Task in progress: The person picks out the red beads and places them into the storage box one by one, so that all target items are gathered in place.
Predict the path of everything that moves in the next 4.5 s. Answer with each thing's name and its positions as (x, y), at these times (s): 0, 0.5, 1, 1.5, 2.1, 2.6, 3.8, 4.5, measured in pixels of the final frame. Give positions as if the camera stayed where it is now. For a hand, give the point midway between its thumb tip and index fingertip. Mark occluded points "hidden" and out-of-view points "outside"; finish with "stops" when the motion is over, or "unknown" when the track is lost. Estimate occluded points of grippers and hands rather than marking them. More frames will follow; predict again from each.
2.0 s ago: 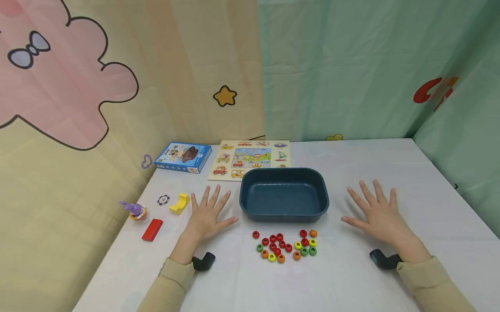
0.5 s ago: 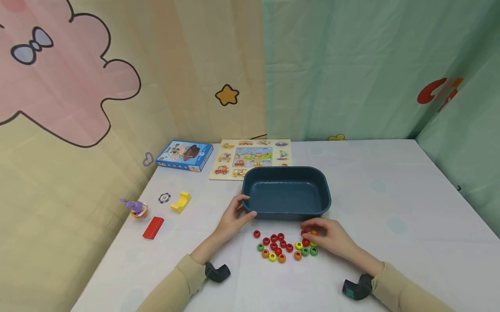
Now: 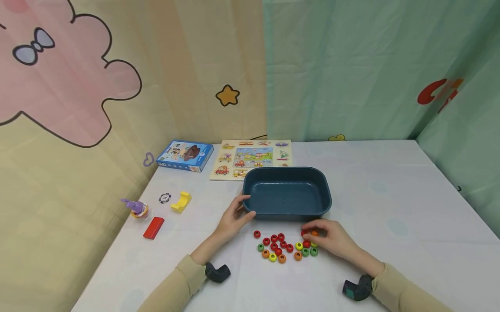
red bead: (305, 232) (305, 231) (281, 182) (265, 185) (264, 190) stops
right hand: (302, 235) (303, 233) (279, 186) (262, 186) (261, 186) (288, 204) (302, 243) (303, 245)

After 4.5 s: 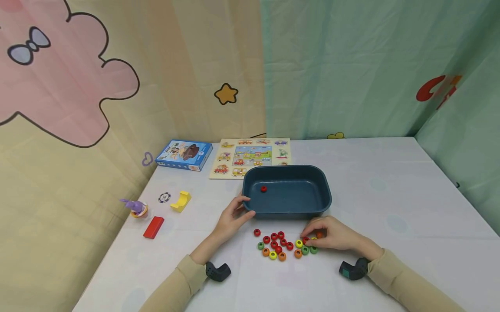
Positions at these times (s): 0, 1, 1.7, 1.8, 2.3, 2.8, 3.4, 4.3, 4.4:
red bead: (305, 240) (273, 178) (271, 186) stops
red bead: (280, 235) (280, 235) (280, 235) (280, 235) (280, 235) (280, 235) (281, 235) (286, 208) (287, 197)
right hand: (303, 243) (270, 179) (268, 187) (268, 188) (269, 184) (286, 229) (279, 236) (285, 212) (286, 200)

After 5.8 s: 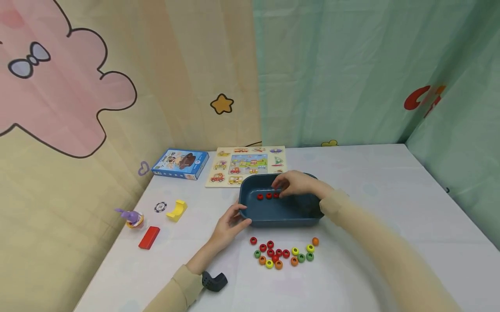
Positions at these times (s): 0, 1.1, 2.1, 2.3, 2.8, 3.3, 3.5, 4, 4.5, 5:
red bead: (286, 254) (285, 252) (283, 182) (282, 186) (282, 194) stops
red bead: (279, 252) (279, 252) (279, 252) (279, 252) (279, 252) (279, 252) (279, 252) (277, 251) (272, 211) (261, 197)
right hand: (274, 191) (280, 253) (280, 184) (280, 189) (280, 194) (280, 234) (279, 251) (274, 254) (269, 214) (258, 198)

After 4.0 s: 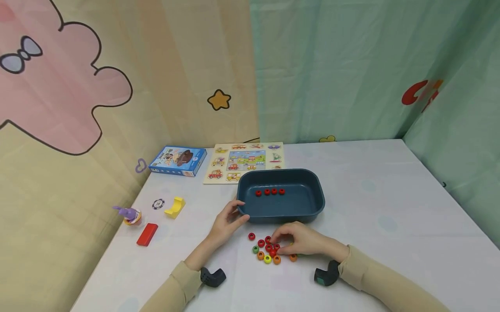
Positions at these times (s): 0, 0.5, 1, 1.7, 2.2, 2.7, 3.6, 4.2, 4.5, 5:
red bead: (276, 247) (271, 208) (259, 194) (258, 201) stops
red bead: (268, 239) (268, 239) (268, 239) (268, 239) (268, 239) (268, 239) (269, 238) (268, 191) (266, 193) (263, 200)
right hand: (273, 250) (267, 211) (256, 195) (255, 198) (262, 222) (265, 241) (266, 241) (265, 193) (262, 194) (260, 200)

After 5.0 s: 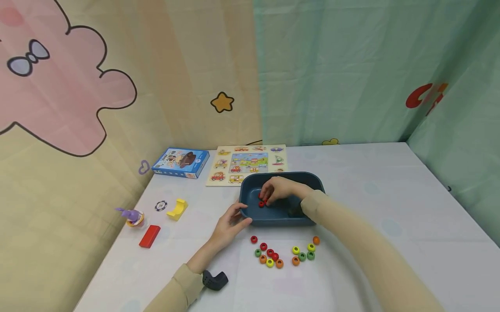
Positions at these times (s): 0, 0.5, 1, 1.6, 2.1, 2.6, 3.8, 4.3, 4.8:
red bead: (275, 257) (275, 257) (275, 257) (274, 254) (276, 249) (276, 198) (274, 203) stops
right hand: (262, 202) (266, 188) (276, 246) (270, 258) (272, 251) (273, 201) (270, 202) (263, 198) (262, 248)

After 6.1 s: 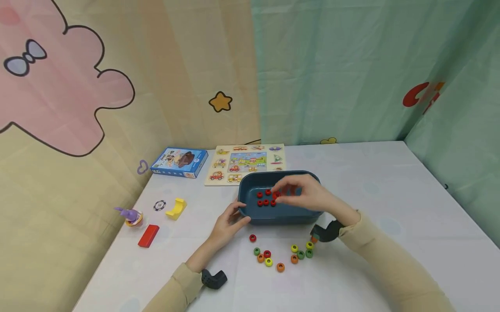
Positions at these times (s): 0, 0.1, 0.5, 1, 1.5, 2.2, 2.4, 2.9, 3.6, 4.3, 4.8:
red bead: (276, 196) (278, 181) (278, 185) (279, 200) stops
red bead: (267, 254) (267, 254) (267, 254) (267, 254) (267, 254) (267, 254) (267, 254) (266, 254) (271, 241) (291, 194) (287, 200)
right hand: (274, 198) (276, 184) (275, 187) (275, 200) (274, 193) (260, 240) (263, 253) (263, 257) (270, 242) (288, 195) (283, 201)

